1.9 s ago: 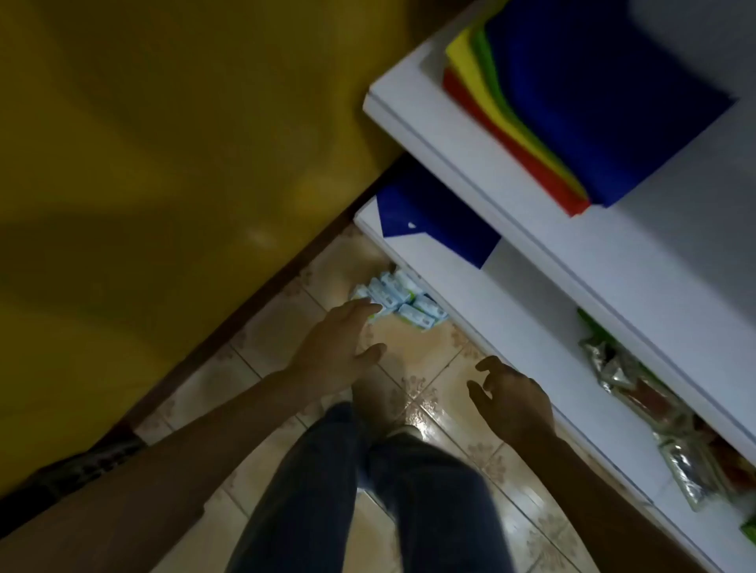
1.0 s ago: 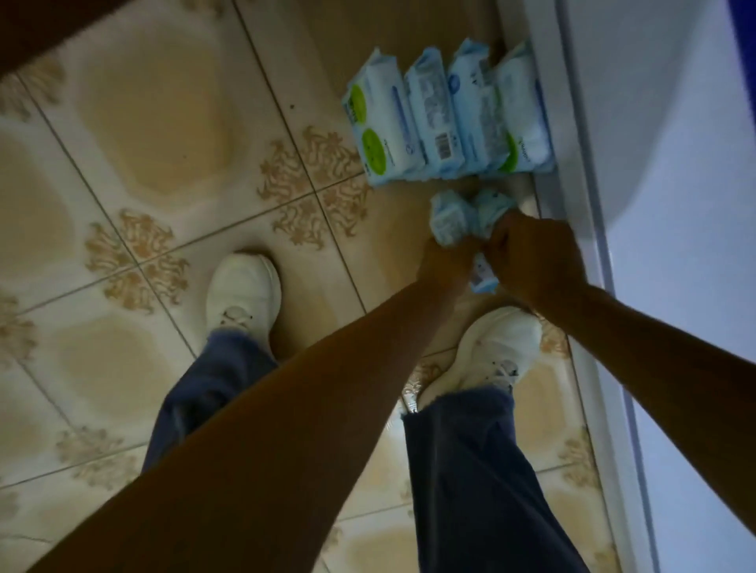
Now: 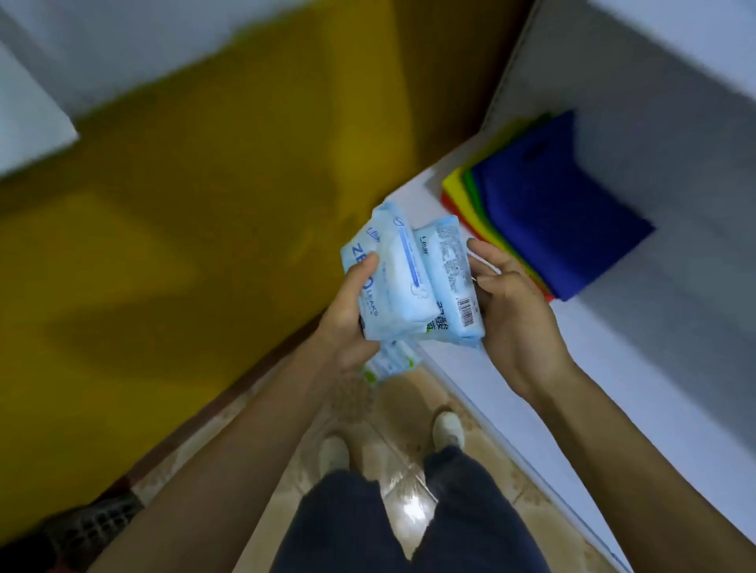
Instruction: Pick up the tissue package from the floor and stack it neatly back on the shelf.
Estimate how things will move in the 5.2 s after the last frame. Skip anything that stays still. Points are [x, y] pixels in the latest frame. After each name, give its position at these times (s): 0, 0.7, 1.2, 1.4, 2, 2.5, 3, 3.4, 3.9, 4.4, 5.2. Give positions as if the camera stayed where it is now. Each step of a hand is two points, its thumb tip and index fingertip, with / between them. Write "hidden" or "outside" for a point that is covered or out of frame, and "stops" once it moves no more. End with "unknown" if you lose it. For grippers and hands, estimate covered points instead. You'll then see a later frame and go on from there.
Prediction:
light blue tissue pack: [387, 274] outside hidden hidden outside outside outside stops
light blue tissue pack: [450, 281] outside hidden hidden outside outside hidden hidden hidden hidden hidden
light blue tissue pack: [378, 367] [378, 367] [378, 367] [378, 367] [378, 367] [378, 367] [378, 367] [378, 367] [378, 367] [365, 370] [332, 300]
light blue tissue pack: [392, 360] [392, 360] [392, 360] [392, 360] [392, 360] [392, 360] [392, 360] [392, 360] [392, 360] [380, 358] [371, 281]
left hand: [385, 251]/[404, 259] outside unknown
right hand: [469, 285]/[462, 243] outside unknown

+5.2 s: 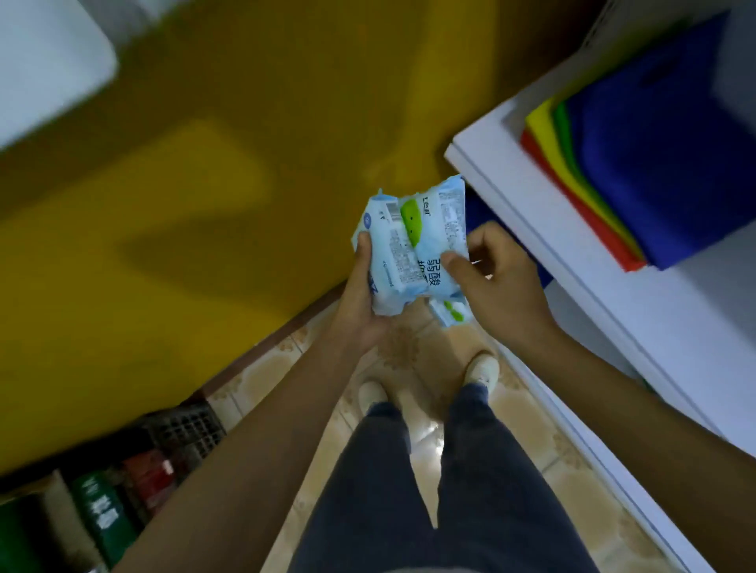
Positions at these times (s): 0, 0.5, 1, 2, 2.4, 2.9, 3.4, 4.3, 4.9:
light blue tissue pack: [391, 254] [657, 14] hidden hidden hidden hidden hidden hidden hidden

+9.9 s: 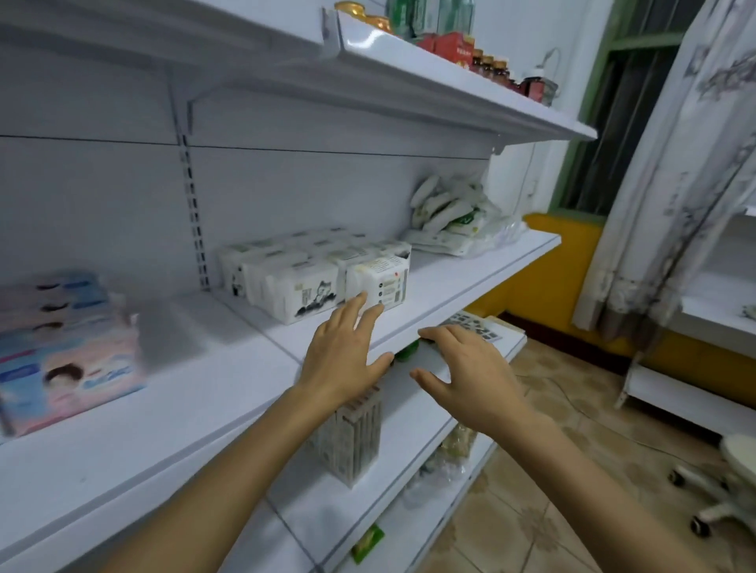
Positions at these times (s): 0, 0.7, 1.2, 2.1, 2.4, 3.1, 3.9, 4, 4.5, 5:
white tissue pack with cat print: [378, 281] [386, 281] [393, 290] [371, 287] stops
white tissue pack with cat print: [352, 258] [352, 258] [352, 258] [352, 258] [346, 258] [377, 209] [357, 247] [363, 248] stops
white tissue pack with cat print: [393, 249] [393, 249] [393, 249] [393, 249] [393, 249] [393, 249] [393, 249] [393, 249] [401, 253] [419, 268]
left hand: [392, 346]/[378, 297] [394, 282]/[359, 264] [386, 274]/[364, 269] [381, 299]/[363, 266] [394, 290]/[369, 267] [389, 213]/[356, 189] [380, 261]/[321, 255] [378, 261]/[322, 235] [390, 245]/[363, 219] [413, 243]/[378, 231]
right hand: [411, 364]/[419, 324] [400, 267]/[400, 269] [427, 288]/[420, 281] [380, 234]/[374, 226] [348, 247]/[350, 253] [359, 200]/[363, 202] [360, 258]/[334, 235] [355, 260]/[330, 244] [390, 255]/[373, 243] [393, 248]/[388, 250]

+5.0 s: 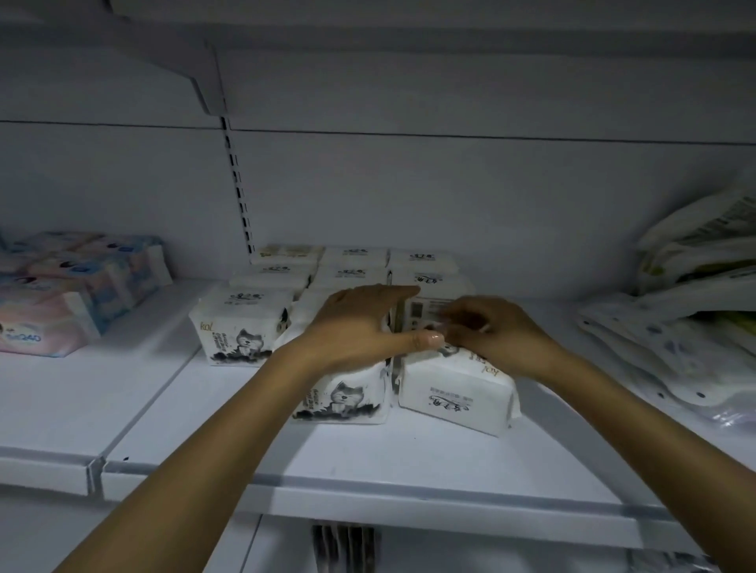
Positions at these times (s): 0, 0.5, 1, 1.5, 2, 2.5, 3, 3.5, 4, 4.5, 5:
white tissue pack with cat print: [457, 388] [456, 351] [459, 362] [441, 347] [439, 341] stops
white tissue pack with cat print: [433, 298] [433, 298] [433, 298] [433, 298] [433, 298] [451, 243] [427, 191] [417, 278] [426, 282] [433, 285] [433, 285]
left hand: [444, 336]/[424, 284] [425, 301]/[403, 260] [434, 318]/[413, 281] [434, 338]/[417, 294] [421, 332]/[415, 300] [415, 276]/[406, 261] [471, 186]/[392, 122] [425, 313]/[367, 239] [304, 215]/[304, 203] [307, 289]/[310, 266] [188, 235]/[210, 232]
right hand: [434, 325]/[437, 323] [448, 336]/[446, 291] [526, 344]/[541, 325] [436, 375]/[444, 316] [464, 285]/[487, 317] [500, 217]/[504, 237] [451, 143]/[452, 156] [413, 295]/[424, 249] [373, 298]/[383, 273] [360, 219]/[354, 225] [302, 239]/[296, 248]

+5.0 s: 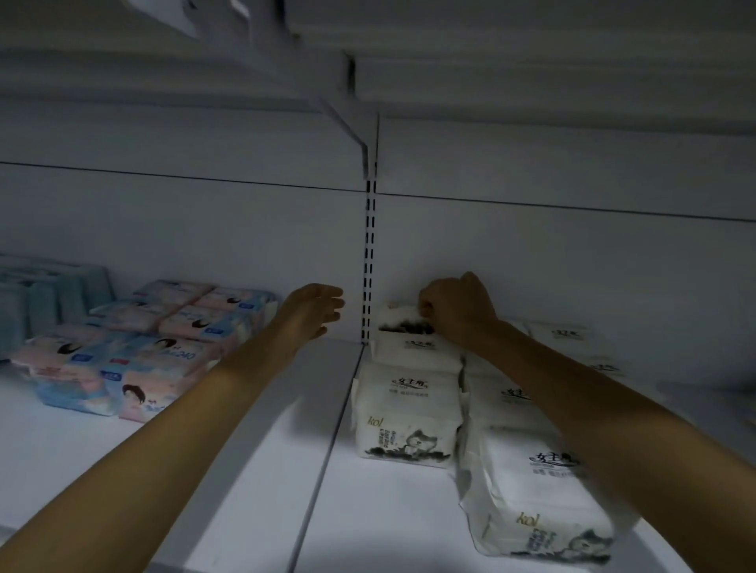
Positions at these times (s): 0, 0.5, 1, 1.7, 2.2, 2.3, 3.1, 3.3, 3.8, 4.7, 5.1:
white tissue pack with cat print: [408, 319] [437, 249] [418, 210] [411, 311] [407, 322] stops
pink and blue tissue pack: [73, 370] [73, 370] [73, 370] [73, 370] [73, 370] [73, 370] [73, 370] [73, 370] [73, 370] [75, 373] outside
pink and blue tissue pack: [165, 378] [165, 378] [165, 378] [165, 378] [165, 378] [165, 378] [165, 378] [165, 378] [165, 378] [189, 380] [197, 370]
left hand: [329, 300]/[345, 296] [416, 277]/[398, 254] [420, 251]/[385, 183] [410, 323]/[407, 276] [436, 333]/[435, 330] [435, 323]/[435, 326] [399, 300]/[390, 296] [431, 369]/[417, 338] [333, 472]/[314, 393] [81, 398]/[69, 331] outside/[8, 308]
right hand: [432, 305]/[425, 314] [466, 229]/[463, 230] [457, 229]/[453, 235] [502, 312]/[494, 310] [454, 336]/[449, 326] [456, 340]/[451, 329] [498, 394]/[508, 392] [505, 385]/[509, 373] [356, 442]/[362, 384] [87, 399]/[112, 383] outside/[51, 291]

